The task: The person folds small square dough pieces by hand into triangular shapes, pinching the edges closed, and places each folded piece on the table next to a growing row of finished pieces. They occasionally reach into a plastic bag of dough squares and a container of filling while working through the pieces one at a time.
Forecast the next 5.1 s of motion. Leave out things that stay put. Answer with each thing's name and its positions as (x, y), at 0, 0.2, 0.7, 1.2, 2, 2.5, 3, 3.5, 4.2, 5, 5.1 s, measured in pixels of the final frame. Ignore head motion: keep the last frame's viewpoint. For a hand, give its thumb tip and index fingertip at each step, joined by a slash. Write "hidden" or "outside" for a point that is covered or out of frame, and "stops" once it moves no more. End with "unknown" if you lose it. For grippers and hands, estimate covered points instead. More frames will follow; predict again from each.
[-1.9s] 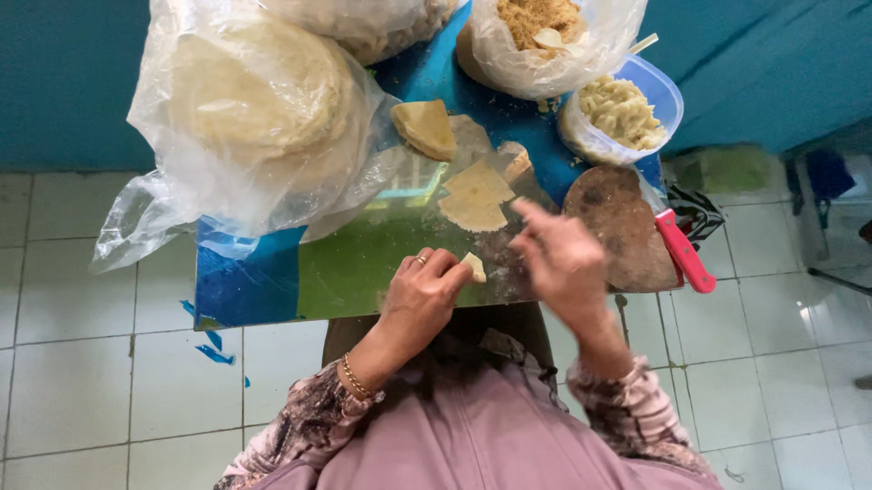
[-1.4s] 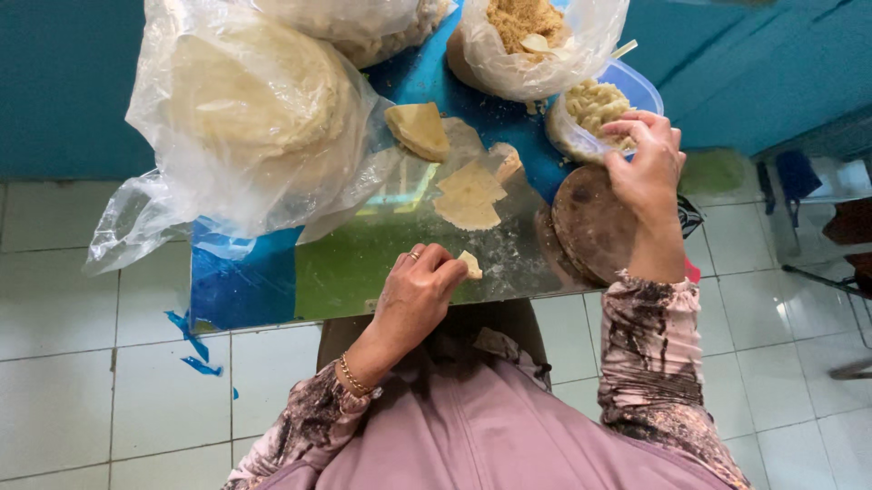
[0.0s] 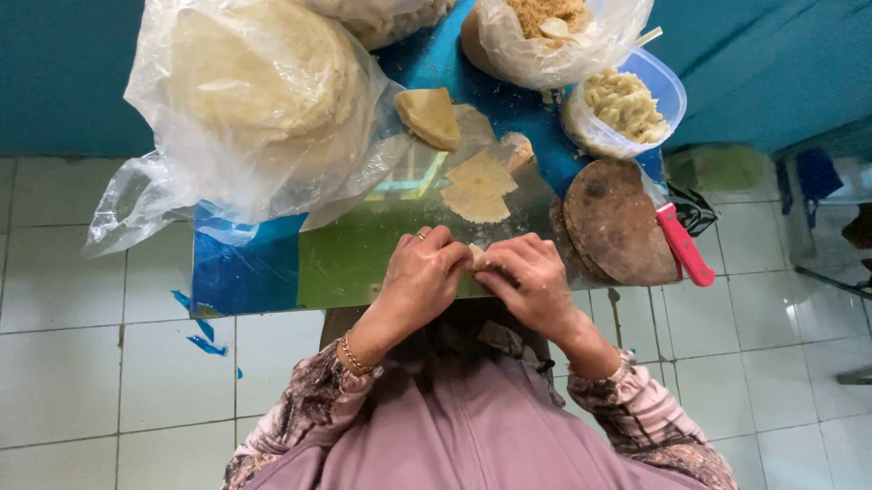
white plastic spoon: (559, 30) (559, 30) (559, 30) (559, 30) (559, 30) (559, 30) (561, 28) outside (595, 9) (495, 230) (496, 231)
folded filled dough wrapper: (476, 257) (472, 257) (467, 239) hidden hidden hidden hidden hidden hidden hidden hidden
thin dough wrapper wedge: (474, 204) (474, 204) (474, 204) (474, 204) (487, 178) (472, 237) stops
left hand: (466, 263)/(465, 261) (467, 268)/(464, 258) (443, 235)/(449, 224) (446, 227)/(447, 217) (474, 175)/(468, 169) (454, 236)/(449, 234) (449, 245)/(445, 241) (452, 249)/(447, 249) (449, 237)/(449, 232) (456, 260)/(471, 241) (456, 261)/(471, 240)
right hand: (486, 272)/(489, 257) (481, 264)/(484, 256) (478, 248)/(470, 229) outside (489, 179)/(501, 168) (490, 238)/(491, 223) (571, 19)/(580, 13) (551, 5)/outside (621, 7)/(611, 8) (512, 223)/(507, 217) (513, 223)/(507, 217)

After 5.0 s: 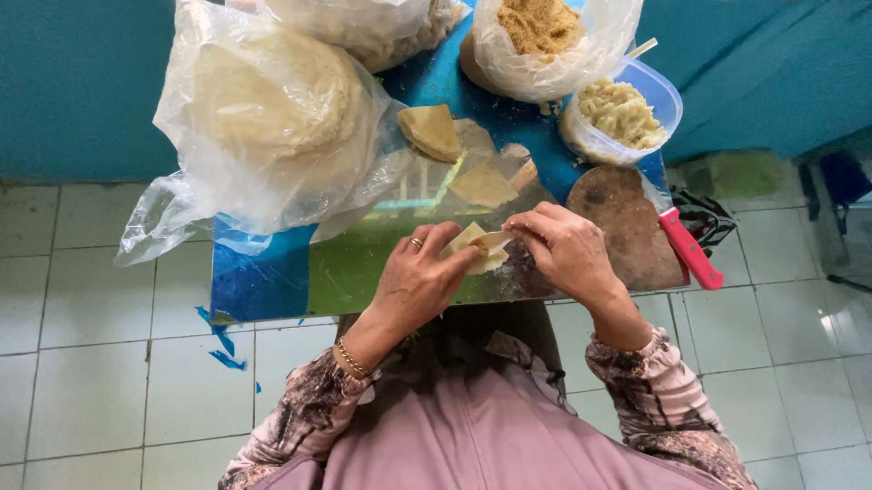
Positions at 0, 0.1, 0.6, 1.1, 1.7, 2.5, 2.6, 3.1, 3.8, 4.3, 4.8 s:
white plastic spoon: (497, 238) (498, 239) (524, 210) (543, 16) (558, 27) stops
left hand: (462, 268)/(475, 249) (461, 269)/(475, 249) (466, 272)/(469, 250) (463, 274)/(468, 252) (449, 258)/(443, 255) (459, 275)/(462, 267) (456, 273)/(460, 267) (464, 253)/(464, 249) (474, 276)/(471, 275) (471, 274)/(474, 265) (466, 265)/(471, 254)
right hand: (515, 231)/(510, 225) (515, 231)/(509, 225) (551, 196)/(546, 191) (557, 11)/outside (499, 256)/(510, 247) (487, 277)/(487, 255) (485, 278)/(484, 254) (478, 256)/(486, 245) (487, 275)/(494, 268) (489, 265)/(487, 258) (495, 260)/(487, 244)

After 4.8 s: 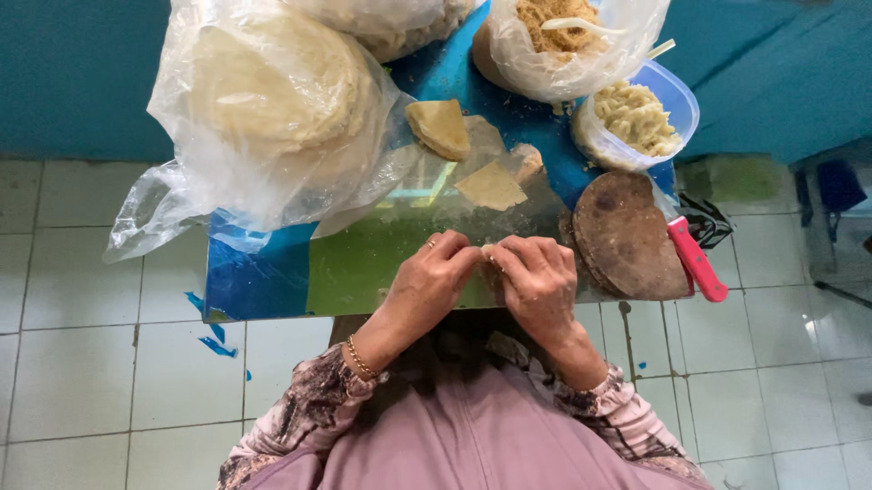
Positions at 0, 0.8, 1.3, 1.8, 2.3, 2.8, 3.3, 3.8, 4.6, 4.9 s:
white plastic spoon: (576, 23) (576, 23) (576, 23) (576, 23) (576, 23) (576, 23) (576, 23) (579, 24) (599, 28) (548, 135)
thin dough wrapper wedge: (492, 186) (492, 186) (497, 179) (481, 242) stops
left hand: (469, 266)/(474, 255) (460, 226)/(464, 211) (479, 189)/(471, 162) (453, 240)/(448, 236) (452, 251)/(445, 252) (453, 252)/(446, 254) (455, 254)/(448, 256) (452, 253)/(450, 247) (457, 248)/(453, 249) (451, 227)/(451, 214)
right hand: (499, 262)/(491, 245) outside (510, 179)/(518, 172) (562, 207)/(574, 185) (651, 160)/(645, 151) (662, 166)/(666, 153) (509, 246)/(475, 224) (606, 29)/(619, 19) (627, 24)/(623, 31) (587, 137)/(585, 135)

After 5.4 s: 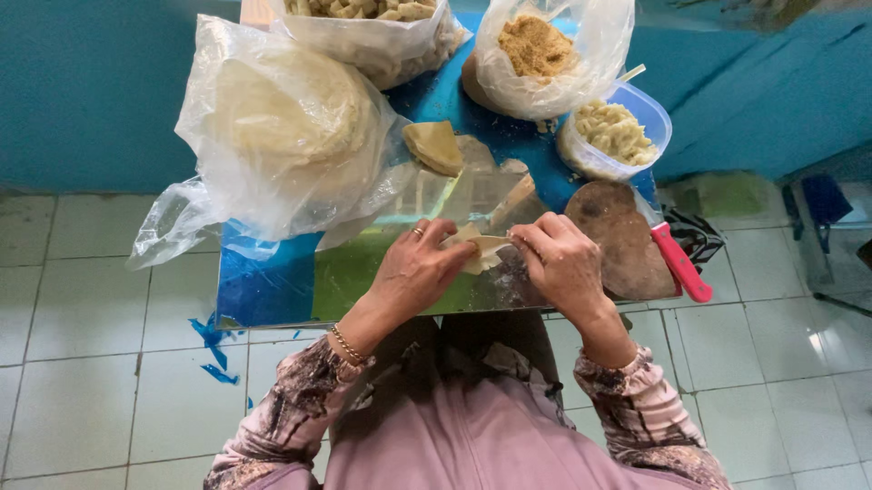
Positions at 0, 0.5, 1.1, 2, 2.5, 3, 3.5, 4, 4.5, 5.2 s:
white plastic spoon: (492, 242) (495, 243) (574, 40) (543, 48) stops
thin dough wrapper wedge: (477, 255) (475, 252) (474, 252) (471, 251) (472, 242) (473, 240) (471, 235) (472, 239) (470, 228) hidden
left hand: (460, 263)/(471, 248) (461, 271)/(471, 259) (446, 259)/(447, 246) (451, 253)/(445, 252) (451, 270)/(460, 261) (463, 250)/(461, 248) (464, 252)/(460, 250) (468, 246)/(464, 240) (445, 211)/(450, 206) (439, 217)/(446, 214)
right hand: (515, 240)/(515, 235) (523, 242)/(519, 232) (596, 38)/(592, 29) (495, 259)/(499, 252) (477, 279)/(477, 254) (475, 252)/(478, 242) (473, 247)/(478, 240) (478, 246)/(477, 236) (467, 262)/(479, 219) unknown

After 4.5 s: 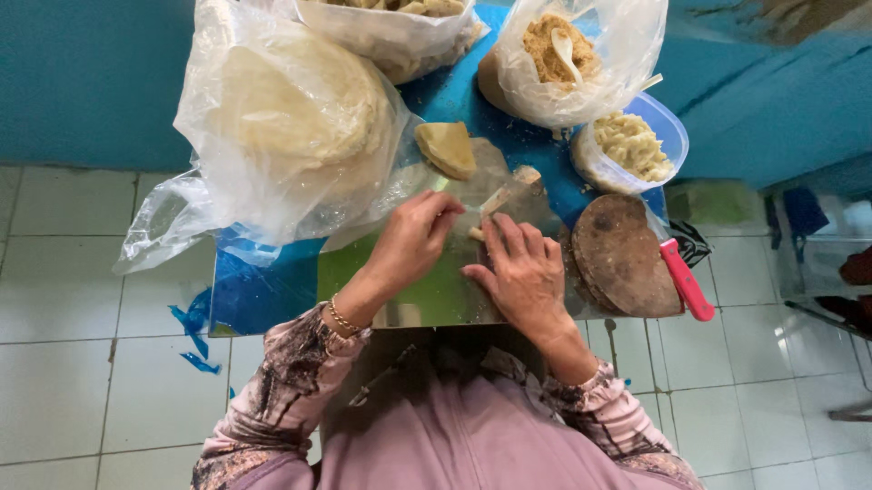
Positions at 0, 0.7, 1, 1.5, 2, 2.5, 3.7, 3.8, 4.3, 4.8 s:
small stack of dough wrappers: hidden hidden hidden (470, 121) (474, 158) (474, 228) (470, 254) (465, 253) (428, 253) (453, 259)
thin dough wrapper wedge: hidden hidden hidden hidden hidden hidden hidden (500, 241) (479, 198) (478, 197)
left hand: (452, 215)/(457, 210) (444, 220)/(451, 216) (443, 214)/(449, 209) (440, 179)/(454, 145) (469, 178)/(467, 172) (470, 234)/(469, 226) (457, 260)/(460, 251) (447, 259)/(450, 248) (426, 260)/(427, 247) (465, 278)/(457, 264)

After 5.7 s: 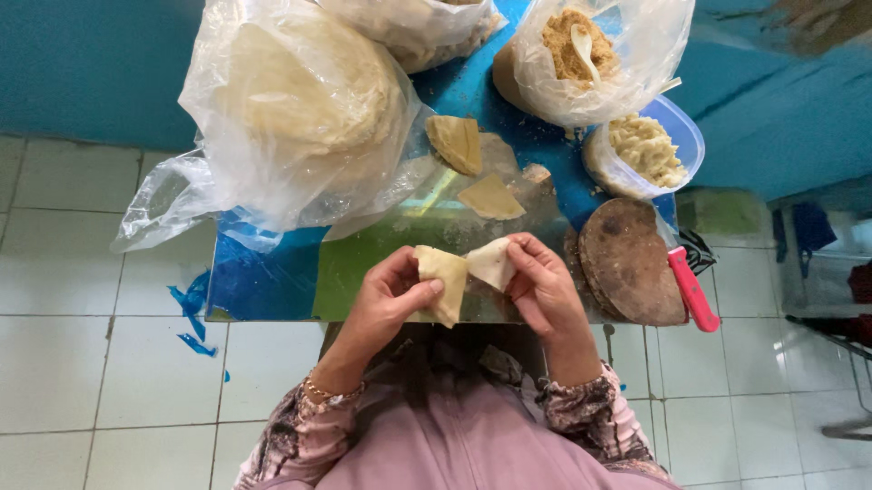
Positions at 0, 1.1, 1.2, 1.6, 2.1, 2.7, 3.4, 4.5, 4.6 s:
small stack of dough wrappers: (440, 282) (459, 279) (459, 283) (465, 285) (463, 288) (449, 286) (439, 279) stops
thin dough wrapper wedge: (492, 263) (493, 212) stops
thin dough wrapper wedge: hidden hidden hidden hidden hidden (489, 277) (482, 232) (482, 239) (482, 239)
thin dough wrapper wedge: hidden hidden hidden hidden hidden hidden hidden (531, 244) (522, 223)
left hand: (438, 283)/(436, 273) (464, 281)/(455, 278) (463, 286)/(455, 280) (462, 288)/(459, 280) (459, 291)/(452, 282) (447, 285)/(441, 278) (439, 280)/(434, 270) stops
right hand: (519, 246)/(513, 240) (473, 286)/(472, 272) (476, 285)/(473, 273) (488, 282)/(475, 276) (483, 287)/(475, 282) (508, 271)/(499, 267) (483, 259)/(481, 236) (538, 249)/(537, 238) (535, 246)/(533, 234)

